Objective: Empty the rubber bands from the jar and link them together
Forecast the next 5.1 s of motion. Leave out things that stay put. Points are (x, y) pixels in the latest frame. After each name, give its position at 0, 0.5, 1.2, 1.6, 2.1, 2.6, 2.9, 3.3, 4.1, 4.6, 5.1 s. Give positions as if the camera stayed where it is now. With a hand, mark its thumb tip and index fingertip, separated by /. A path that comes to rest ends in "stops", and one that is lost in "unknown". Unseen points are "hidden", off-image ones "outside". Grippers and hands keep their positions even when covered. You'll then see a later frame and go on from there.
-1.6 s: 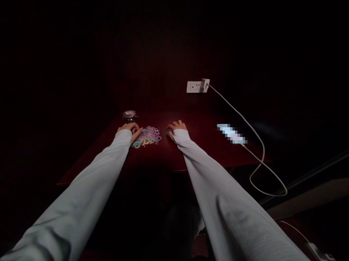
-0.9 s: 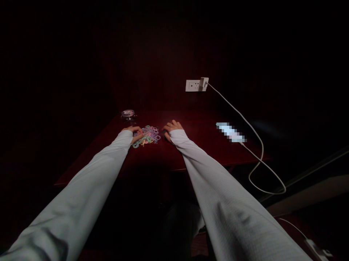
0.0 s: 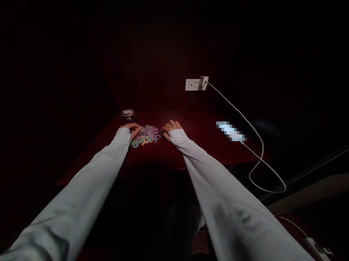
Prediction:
left hand: (141, 128)/(140, 129) (140, 127)/(140, 127) (147, 138)/(147, 128) (146, 134)/(145, 131) (144, 130)/(142, 127) (142, 128)/(142, 126) (144, 133)/(142, 127) (143, 134)/(141, 130) (140, 130)/(140, 127) (141, 133)/(139, 132) (140, 134)/(139, 133)

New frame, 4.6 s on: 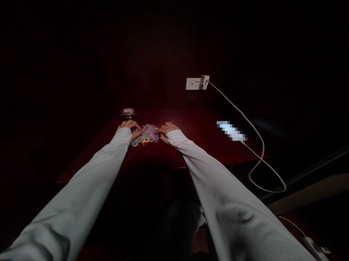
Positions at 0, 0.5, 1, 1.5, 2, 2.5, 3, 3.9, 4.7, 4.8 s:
left hand: (142, 132)/(140, 131) (141, 133)/(140, 132) (141, 130)/(140, 131) (140, 126)/(139, 128) (141, 122)/(138, 123) (145, 126)/(141, 126) (148, 128)/(144, 127) (137, 116)/(139, 127) (119, 108)/(136, 121) (121, 107)/(136, 121)
right hand: (161, 134)/(155, 133) (160, 134)/(156, 134) (161, 135)/(157, 134) (161, 135)/(157, 134) (161, 135)/(156, 135) (157, 131)/(154, 128) (144, 132)/(146, 132) (152, 129)/(153, 131) stops

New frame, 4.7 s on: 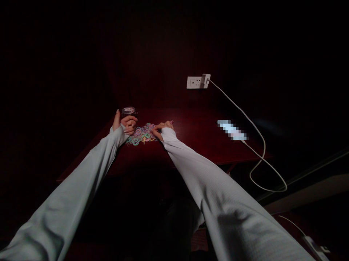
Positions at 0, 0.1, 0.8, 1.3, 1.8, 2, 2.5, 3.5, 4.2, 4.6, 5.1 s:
left hand: (118, 107)/(135, 120) (119, 105)/(135, 120) (149, 130)/(147, 130) (148, 130)/(146, 131) (148, 131)/(147, 129) (148, 131)/(147, 128) (148, 131)/(147, 129) (148, 131)/(146, 131) stops

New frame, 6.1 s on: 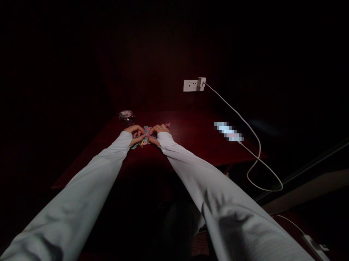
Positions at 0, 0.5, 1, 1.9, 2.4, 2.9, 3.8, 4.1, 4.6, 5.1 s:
pink rubber band: (146, 135) (146, 135) (147, 135) (146, 135) (146, 135) (147, 134) (148, 133) (147, 133) (149, 133) (152, 131)
right hand: (147, 137)/(148, 135) (147, 138)/(149, 136) (148, 136)/(151, 134) (147, 136)/(148, 135) (147, 136)/(147, 135) (149, 135)/(148, 134) (149, 133)/(149, 135) (145, 133)/(147, 136) (150, 133)/(149, 135) (152, 131)/(152, 134)

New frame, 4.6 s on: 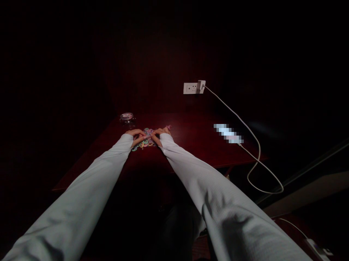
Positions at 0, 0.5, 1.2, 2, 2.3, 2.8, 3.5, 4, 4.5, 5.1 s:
pink rubber band: (149, 135) (153, 133) (172, 126) (172, 127) hidden hidden hidden hidden hidden hidden
left hand: (148, 137)/(145, 138) (146, 135)/(144, 136) (142, 131)/(141, 133) (140, 130)/(140, 132) (140, 131)/(137, 133) (134, 130)/(132, 132) (133, 128)/(131, 135) (130, 129)/(129, 132) (137, 137)/(136, 135) (138, 134)/(139, 130)
right hand: (150, 135)/(149, 137) (152, 133)/(152, 136) (172, 123)/(172, 129) (174, 124)/(173, 128) (171, 126)/(169, 129) (158, 135)/(156, 132) (164, 136)/(158, 134) (164, 136)/(157, 135) (161, 137)/(158, 135) (161, 137)/(158, 136)

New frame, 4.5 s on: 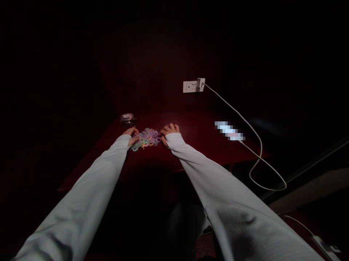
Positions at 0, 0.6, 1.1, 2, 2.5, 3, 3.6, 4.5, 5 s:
left hand: (138, 137)/(138, 135) (140, 134)/(140, 130) (138, 129)/(137, 126) (142, 135)/(141, 136) (141, 131)/(139, 135) (144, 133)/(142, 137) (144, 134)/(141, 136) unknown
right hand: (162, 136)/(159, 135) (162, 136)/(159, 135) (162, 136)/(159, 136) (161, 136)/(157, 135) (156, 135)/(158, 136) (151, 138)/(151, 134) (150, 136)/(151, 135) (157, 131)/(158, 126) (143, 131)/(146, 127)

